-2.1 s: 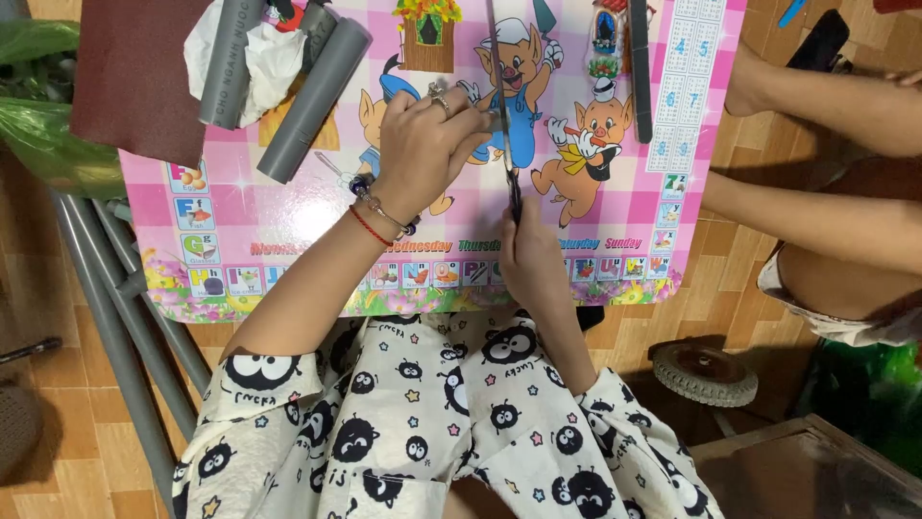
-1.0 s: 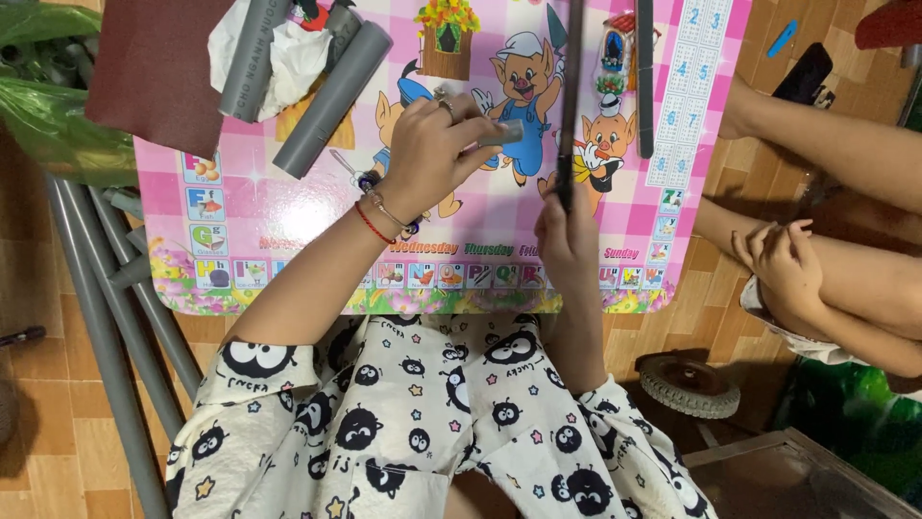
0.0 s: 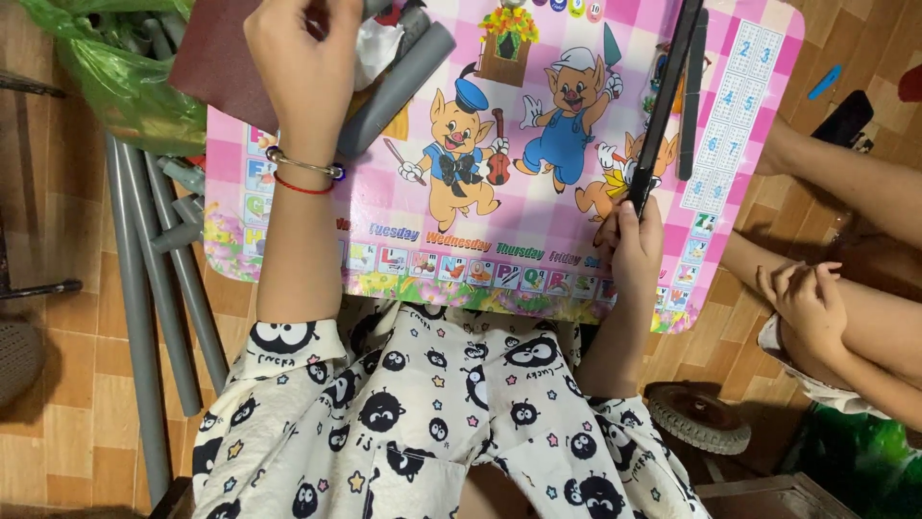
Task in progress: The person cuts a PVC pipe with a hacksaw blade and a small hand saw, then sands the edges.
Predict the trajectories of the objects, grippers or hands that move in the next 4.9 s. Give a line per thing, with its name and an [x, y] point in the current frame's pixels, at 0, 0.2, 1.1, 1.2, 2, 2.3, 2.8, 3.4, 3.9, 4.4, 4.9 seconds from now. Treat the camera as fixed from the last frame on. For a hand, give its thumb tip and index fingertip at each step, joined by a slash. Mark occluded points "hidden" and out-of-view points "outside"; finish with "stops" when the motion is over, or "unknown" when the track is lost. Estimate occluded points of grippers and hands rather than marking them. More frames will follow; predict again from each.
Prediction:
small hand saw with black handle: [664, 104] [663, 105] [664, 99] [663, 100] [662, 99] [650, 117] [586, 177] [585, 173] [688, 150] [601, 168] [585, 179]
short grey PVC pipe piece: [339, 14] [371, 20] [353, 5] [376, 4] stops
longer plain grey PVC pipe piece: [399, 89] [399, 89] [399, 89] [399, 89] [413, 101] [466, 126] [506, 149] [509, 156] [530, 106] [519, 156] [525, 155]
left hand: outside/[345, 4] outside/[373, 15] outside [397, 3]/outside [465, 97]/[455, 69] [511, 136]/[522, 114] [554, 152]/[560, 136] [555, 159]/[556, 139] [518, 64]/[549, 52] [552, 165]/[564, 142] [556, 155]/[561, 142]
right hand: [629, 203]/[618, 203] [632, 202]/[618, 202] [630, 202]/[617, 199] [630, 202]/[617, 199] [633, 201]/[616, 202] [620, 230]/[605, 219] [577, 280]/[581, 267] [578, 283]/[592, 264] [636, 268]/[635, 253] [588, 280]/[594, 261] [571, 284]/[584, 270]

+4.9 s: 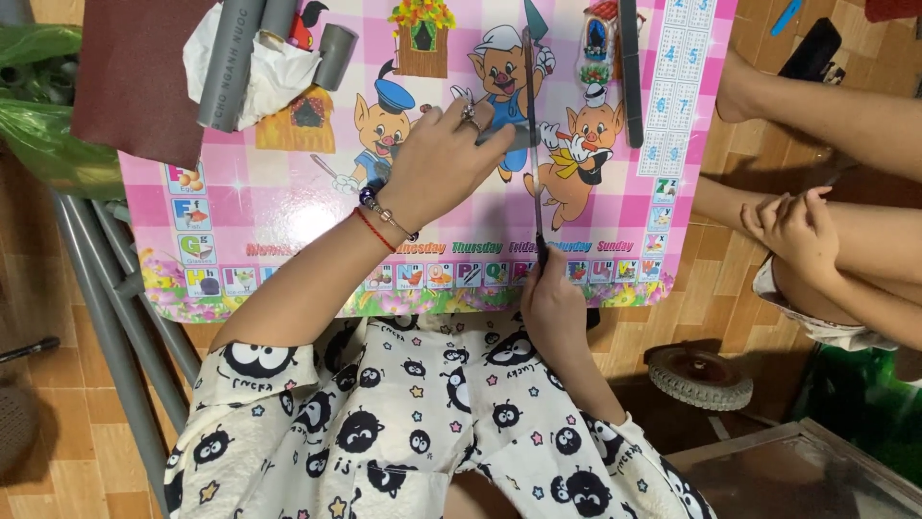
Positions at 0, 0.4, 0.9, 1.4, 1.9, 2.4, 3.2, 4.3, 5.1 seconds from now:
small hand saw with black handle: [533, 159] [532, 150] [534, 153] [547, 152] [536, 149] [533, 142] [537, 140] [533, 119] [533, 110]
right hand: [536, 267]/[547, 251] [537, 268]/[548, 250] [540, 270]/[552, 250] [549, 265]/[560, 247] [542, 265]/[553, 243] [535, 255]/[549, 236] [542, 258]/[551, 242] [538, 226]/[545, 212] [536, 220]/[545, 215]

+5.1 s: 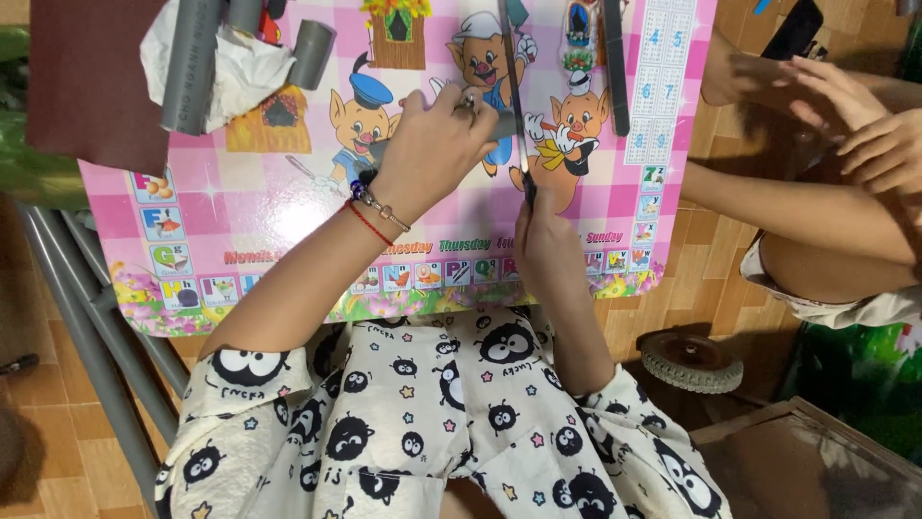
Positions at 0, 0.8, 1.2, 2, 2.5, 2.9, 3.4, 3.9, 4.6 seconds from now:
small hand saw with black handle: [516, 98] [515, 103] [517, 100] [506, 68] [509, 83] [511, 96] [608, 72] [534, 121] [517, 130]
longer plain grey PVC pipe piece: [444, 137] [443, 130] [441, 130] [441, 121] [436, 119] [433, 122] [435, 108] [399, 103] [430, 151]
left hand: [491, 138]/[477, 102] [494, 121]/[474, 98] [496, 122]/[474, 99] [487, 119]/[474, 95] [487, 109]/[471, 89] [481, 109]/[472, 95] [475, 102]/[455, 76] [452, 96]/[431, 57] [471, 147]/[461, 110]
right hand: [524, 209]/[533, 204] [535, 227]/[537, 221] [530, 216]/[534, 214] [521, 187]/[524, 182] [526, 206]/[530, 201] [525, 217]/[527, 212] [576, 179]/[566, 179] [552, 230]/[556, 225] [533, 254]/[536, 242]

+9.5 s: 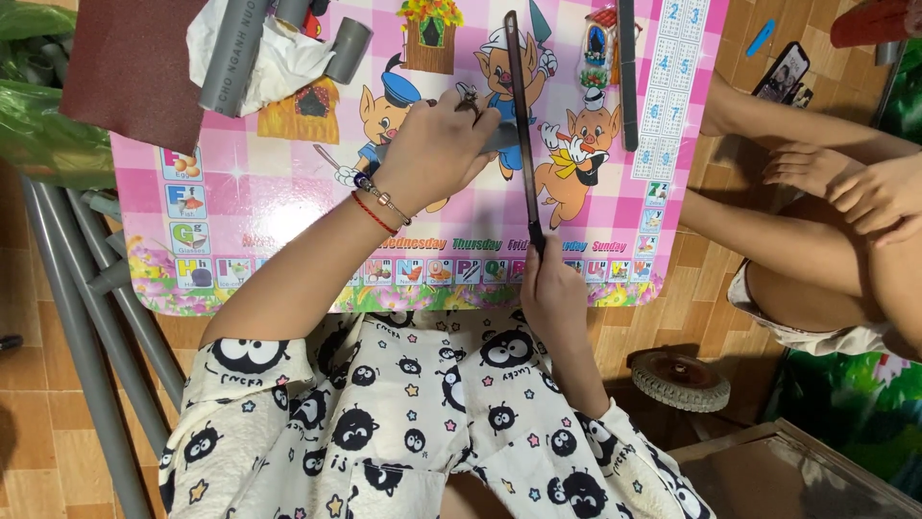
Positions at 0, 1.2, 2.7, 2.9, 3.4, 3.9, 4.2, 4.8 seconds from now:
small hand saw with black handle: [523, 137] [519, 117] [508, 111] [510, 97] [510, 104] [514, 122] [508, 94] [512, 87]
left hand: [493, 152]/[486, 110] [489, 143]/[481, 115] [486, 143]/[477, 116] [489, 148]/[484, 118] [491, 143]/[480, 115] [487, 139]/[480, 107] stops
right hand: [532, 252]/[540, 239] [530, 234]/[542, 232] [521, 219]/[536, 201] [524, 213]/[541, 192] [525, 217]/[533, 214] [532, 229]/[535, 226] [525, 208]/[531, 209] [526, 199]/[532, 200]

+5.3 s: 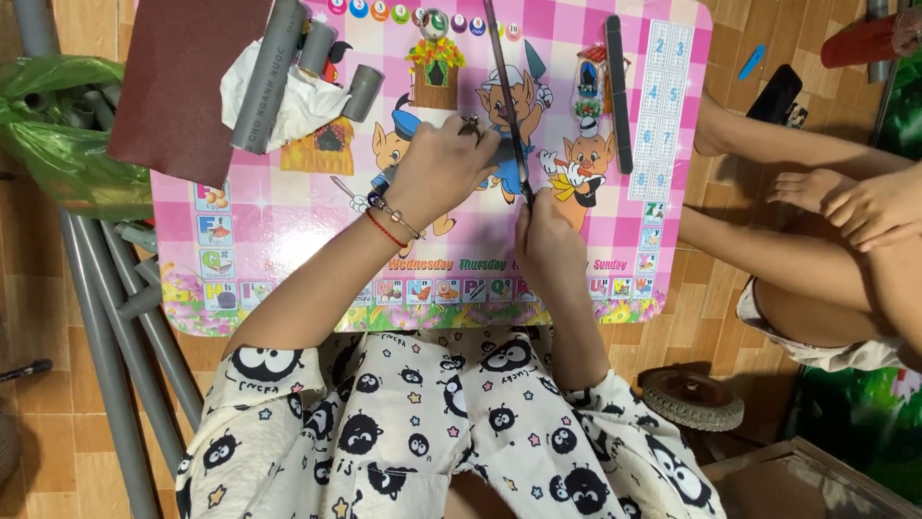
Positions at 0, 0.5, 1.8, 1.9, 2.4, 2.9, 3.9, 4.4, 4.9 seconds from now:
small hand saw with black handle: [509, 104] [514, 124] [513, 120] [513, 113] [514, 117] [515, 132] [513, 117] [514, 132] [593, 96]
right hand: [527, 208]/[531, 205] [534, 234]/[543, 234] [526, 223]/[536, 219] [522, 212]/[534, 198] [527, 221]/[539, 204] [529, 234]/[541, 234] [524, 211]/[539, 195] [530, 234]/[543, 228] [586, 185]/[593, 173]

